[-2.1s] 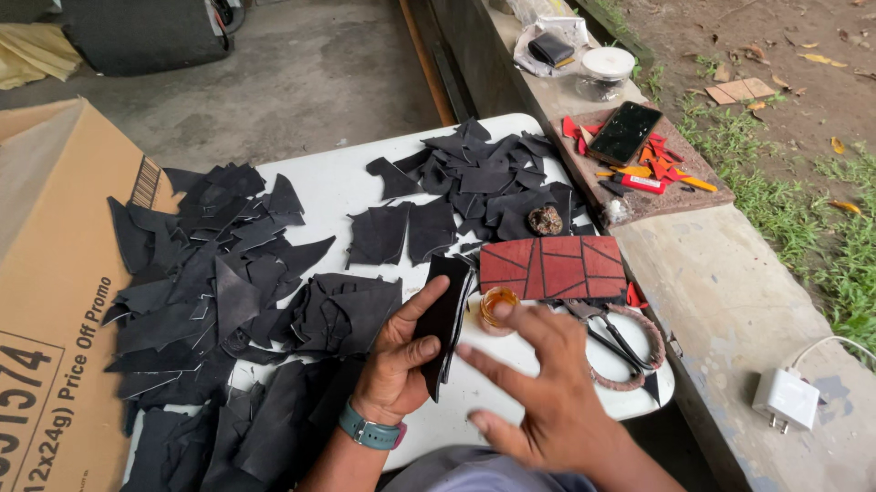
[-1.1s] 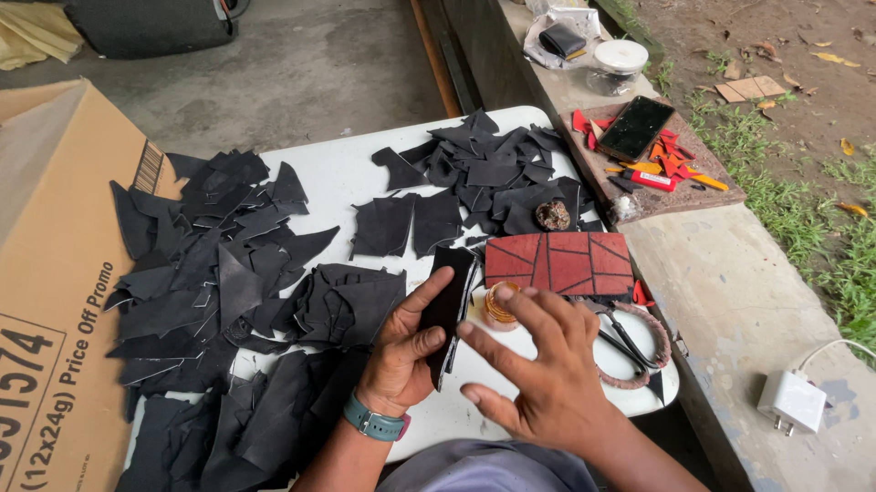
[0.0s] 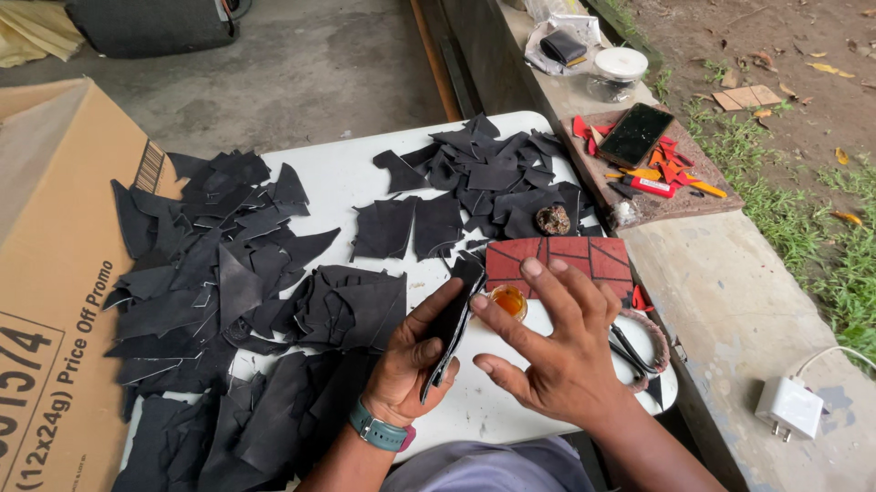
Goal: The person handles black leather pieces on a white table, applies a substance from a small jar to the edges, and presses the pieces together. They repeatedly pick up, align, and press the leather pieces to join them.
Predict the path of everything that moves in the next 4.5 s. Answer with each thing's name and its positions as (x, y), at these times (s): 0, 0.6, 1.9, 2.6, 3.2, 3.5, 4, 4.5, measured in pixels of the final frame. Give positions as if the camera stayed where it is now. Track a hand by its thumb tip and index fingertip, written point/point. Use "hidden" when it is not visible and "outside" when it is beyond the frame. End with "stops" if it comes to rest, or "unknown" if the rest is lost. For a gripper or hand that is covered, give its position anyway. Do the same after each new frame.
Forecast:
black leather piece stack: (452, 325) (437, 314) (452, 329) (454, 324) (453, 313) (453, 322) (453, 331) (375, 292)
left hand: (438, 343)/(459, 283) (424, 331)/(441, 271) (439, 352)/(458, 294) (448, 347)/(465, 289) (445, 333)/(455, 277) (442, 345)/(456, 288) (436, 357)/(458, 297) (374, 310)/(375, 261)
right hand: (477, 356)/(481, 302) (510, 321)/(508, 291) (510, 321)/(498, 265) (494, 368)/(473, 327) (474, 467)/(437, 427) (489, 388)/(469, 339) (507, 345)/(494, 287) (577, 315)/(616, 244)

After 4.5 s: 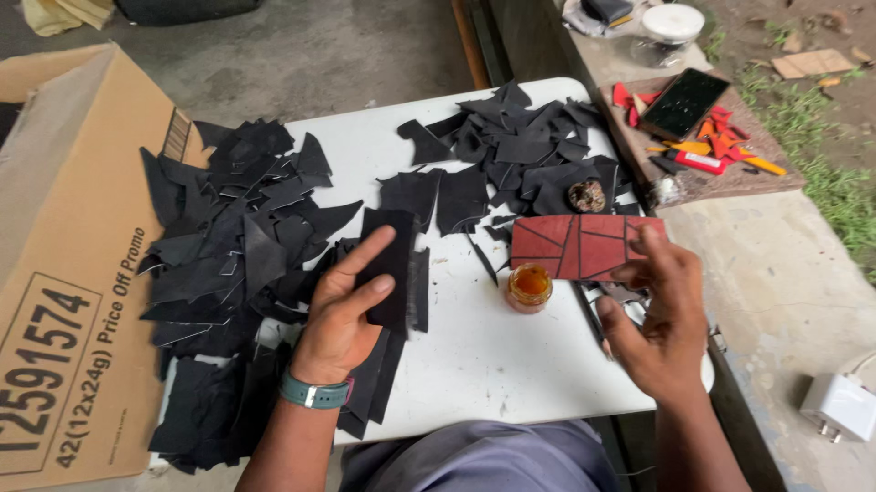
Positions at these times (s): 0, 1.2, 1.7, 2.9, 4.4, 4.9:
black leather piece stack: (390, 271) (411, 285) (414, 278) stops
black leather piece: (409, 195) (409, 195) (390, 200) (416, 233) (522, 318) (507, 295)
black leather piece: (463, 198) (463, 198) (452, 203) (490, 233) (530, 326) (507, 328)
left hand: (389, 289)/(391, 239) (427, 299)/(390, 232) (413, 217)/(388, 218) (420, 244)/(431, 234) (483, 310)/(513, 298) (478, 338)/(463, 329)
right hand: (601, 302)/(649, 227) (549, 267)/(590, 186) (475, 209)/(454, 133) (517, 212)/(527, 128) (545, 297)/(563, 209) (564, 348)/(597, 254)

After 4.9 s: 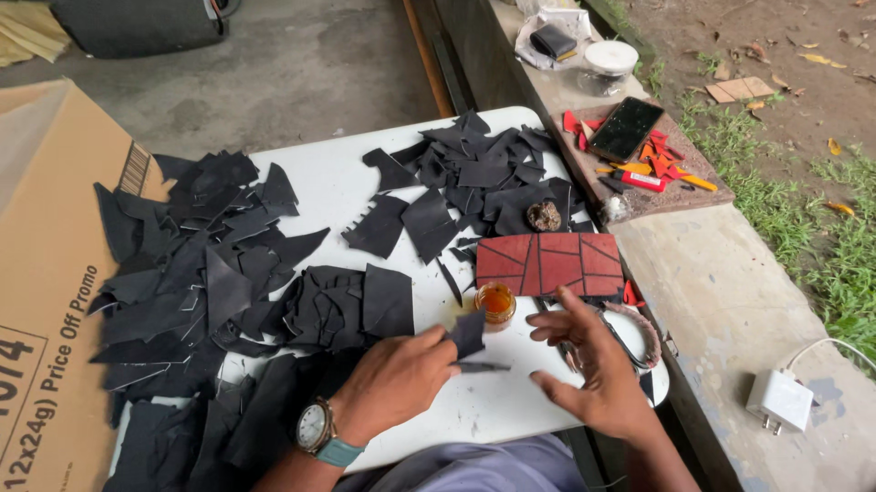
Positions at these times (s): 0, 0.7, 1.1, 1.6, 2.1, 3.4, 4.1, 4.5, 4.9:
black leather piece: (467, 339) (472, 388) (466, 385) (481, 389) (482, 391) (488, 395) (442, 342) (439, 333) (436, 309)
black leather piece: (479, 365) (478, 388) (473, 385) (486, 389) (488, 393) (494, 397) (458, 342) (456, 333) (449, 309)
left hand: (453, 375)/(438, 367) (429, 394)/(485, 358) (439, 397)/(477, 324) (439, 411)/(509, 418) (442, 414)/(448, 418) (456, 415)/(452, 416) (442, 370)/(446, 317) (439, 363)/(441, 310) (446, 340)/(427, 280)
right hand: (536, 381)/(561, 288) (499, 405)/(505, 332) (485, 400)/(503, 327) (490, 401)/(496, 329) (493, 409)/(489, 335) (494, 350)/(491, 307) (494, 354)/(485, 300) (517, 365)/(506, 326) (488, 371)/(516, 291)

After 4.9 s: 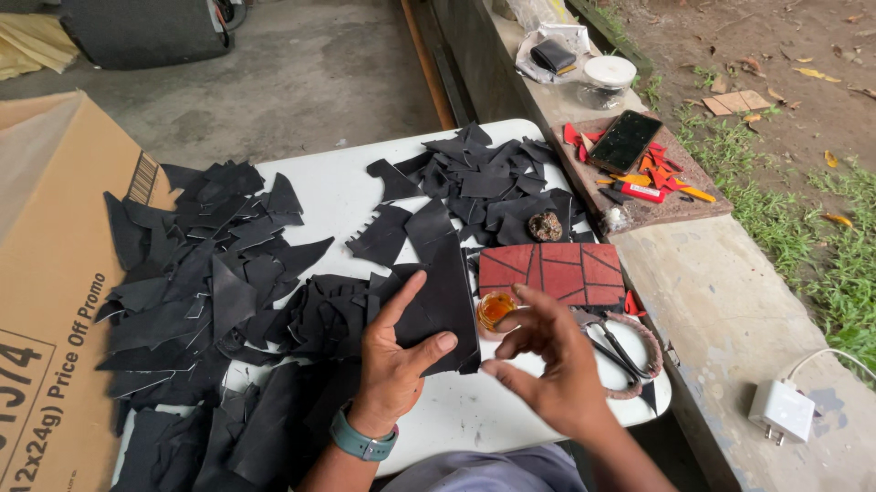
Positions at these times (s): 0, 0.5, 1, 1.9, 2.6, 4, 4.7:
black leather piece: (438, 309) (436, 299) (434, 310) (431, 342) (433, 354) (419, 340) (439, 328)
black leather piece: (452, 309) (447, 299) (444, 310) (444, 342) (442, 355) (431, 340) (453, 328)
left hand: (448, 340)/(429, 281) (449, 328)/(421, 280) (439, 334)/(417, 279) (422, 357)/(428, 309) (419, 365)/(431, 319) (413, 356)/(418, 317) (435, 350)/(437, 304)
right hand: (490, 371)/(518, 291) (470, 342)/(512, 285) (468, 346)/(501, 283) (497, 359)/(479, 303) (484, 352)/(479, 289) (489, 351)/(491, 303) (523, 407)/(502, 331)

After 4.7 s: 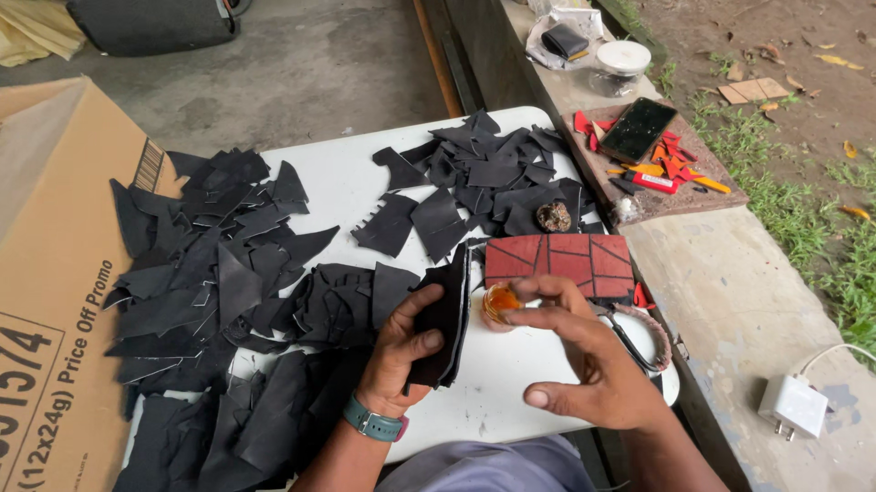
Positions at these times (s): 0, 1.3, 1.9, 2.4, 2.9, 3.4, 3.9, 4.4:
black leather piece: (443, 317) (440, 314) (444, 319) (442, 317) (444, 316) (444, 323) (452, 344) (460, 348)
black leather piece: (457, 317) (452, 314) (453, 319) (453, 317) (456, 316) (455, 324) (463, 346) (473, 350)
left hand: (439, 339)/(441, 293) (435, 334)/(436, 287) (434, 339)/(439, 293) (432, 337)/(437, 292) (436, 337)/(441, 293) (435, 343)/(441, 297) (441, 362)/(455, 316) (446, 368)/(463, 318)
right hand: (528, 397)/(508, 320) (472, 410)/(467, 345) (469, 397)/(467, 344) (488, 458)/(465, 397) (473, 467)/(444, 401) (467, 397)/(472, 336) (493, 369)/(498, 309) (512, 361)/(509, 306)

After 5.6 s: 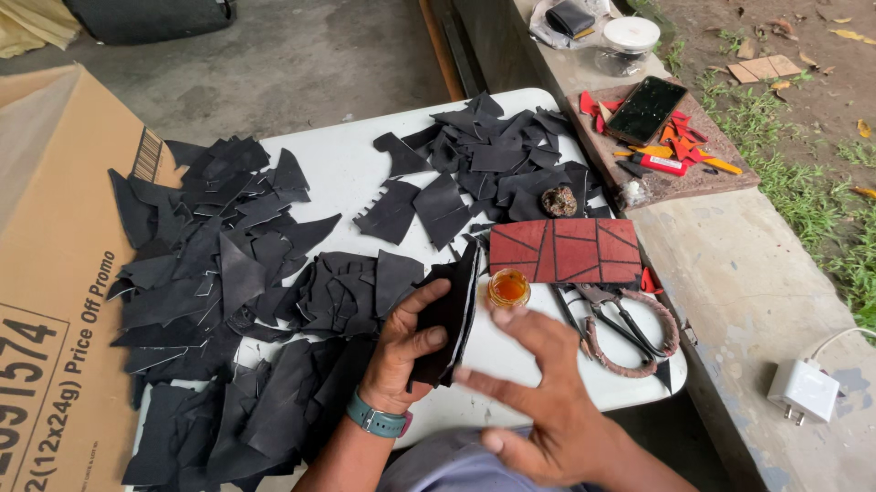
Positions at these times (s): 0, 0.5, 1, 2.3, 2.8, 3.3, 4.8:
black leather piece: (450, 314) (449, 324) (462, 335) (432, 291) (382, 289) stops
black leather piece: (463, 314) (459, 322) (465, 331) (425, 295) (424, 305) (424, 305) hidden
notched black leather piece: (389, 210) (389, 210) (389, 210) (389, 210) (400, 210) (404, 217) (453, 267)
black leather piece: (441, 209) (441, 209) (441, 209) (441, 209) (439, 215) (432, 208) (475, 265)
left hand: (443, 334)/(450, 285) (438, 341)/(448, 292) (446, 351)/(458, 299) (431, 308)/(405, 261) (411, 226)/(383, 205) (403, 221)/(382, 205) (440, 272)/(439, 266)
right hand: (485, 435)/(465, 374) (483, 386)/(475, 333) (507, 327)/(502, 275) (566, 317)/(603, 250) (448, 232)/(441, 137) (452, 237)/(433, 162) (512, 301)/(525, 217)

